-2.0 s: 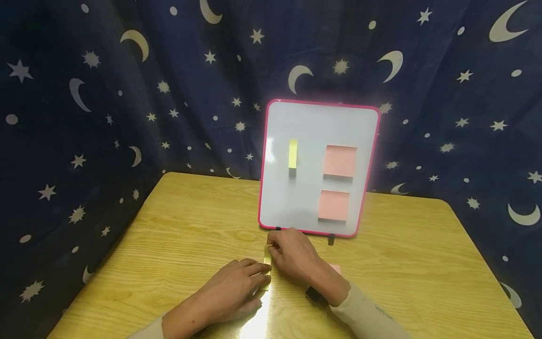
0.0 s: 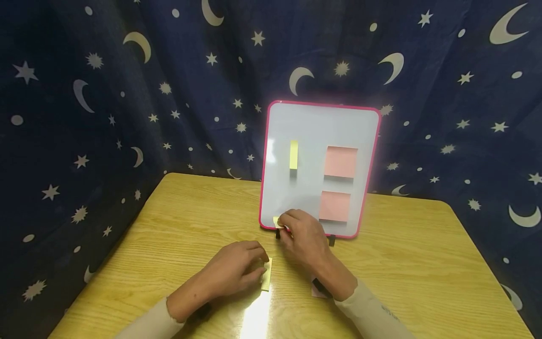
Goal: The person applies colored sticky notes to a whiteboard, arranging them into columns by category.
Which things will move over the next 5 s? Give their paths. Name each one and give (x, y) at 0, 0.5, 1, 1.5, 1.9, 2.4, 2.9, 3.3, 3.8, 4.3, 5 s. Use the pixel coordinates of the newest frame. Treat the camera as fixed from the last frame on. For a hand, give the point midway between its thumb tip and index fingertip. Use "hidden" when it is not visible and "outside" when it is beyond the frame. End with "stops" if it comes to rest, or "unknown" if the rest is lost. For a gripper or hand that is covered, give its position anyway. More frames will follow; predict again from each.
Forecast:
narrow yellow sticky note: (277, 224) (280, 215) (285, 205) (287, 199) stops
left hand: (266, 268) (264, 244) (259, 225) (258, 208) (262, 201) (262, 200) (262, 200) (262, 201) (262, 201) (261, 200) (258, 192)
right hand: (283, 229) (287, 221) (290, 207) (292, 200) (293, 197) (292, 195) (291, 196) (292, 197) (291, 203) (288, 203) (292, 209)

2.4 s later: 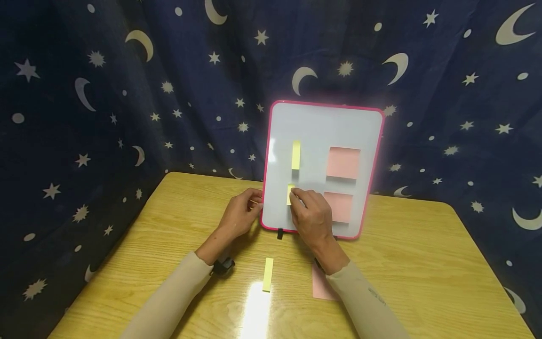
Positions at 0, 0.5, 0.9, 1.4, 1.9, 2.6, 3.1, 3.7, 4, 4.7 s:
left hand: (264, 200) (264, 201) (264, 201) (263, 201) (263, 200) (260, 193) (274, 198) (287, 198) stops
right hand: (294, 195) (293, 197) (294, 198) (292, 204) (290, 204) (294, 210) stops

